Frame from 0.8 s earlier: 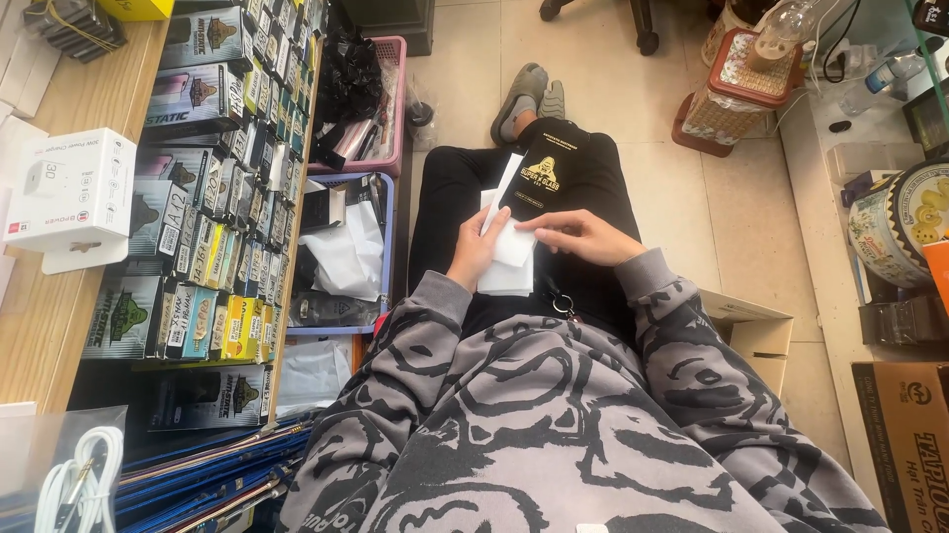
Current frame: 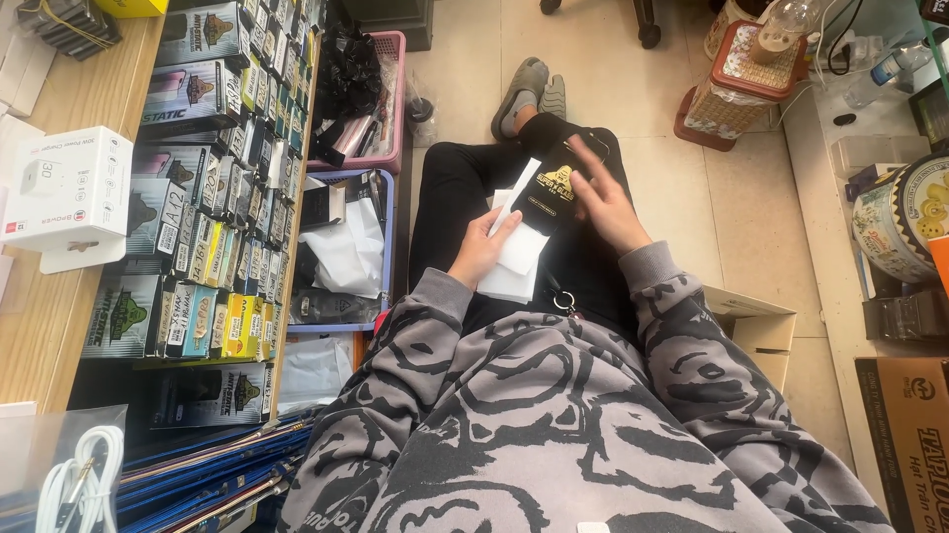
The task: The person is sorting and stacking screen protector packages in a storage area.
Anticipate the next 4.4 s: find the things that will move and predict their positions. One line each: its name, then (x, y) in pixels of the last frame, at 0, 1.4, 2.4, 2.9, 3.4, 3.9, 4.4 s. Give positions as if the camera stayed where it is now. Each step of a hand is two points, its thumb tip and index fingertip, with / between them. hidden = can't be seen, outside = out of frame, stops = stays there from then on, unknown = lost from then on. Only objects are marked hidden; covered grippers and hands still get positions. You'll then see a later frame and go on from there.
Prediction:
black screen protector with gold logo: (558, 182) (548, 170) (554, 184) (589, 148) (557, 171) (556, 187) (539, 191)
white paper sleeves: (513, 258) (511, 253) (518, 251) stops
right hand: (574, 174)/(572, 137) (563, 188)/(546, 179) (564, 181)/(578, 194) (590, 158)/(598, 145) (552, 183)/(575, 198) (573, 179)/(588, 134) (561, 194)/(558, 165)

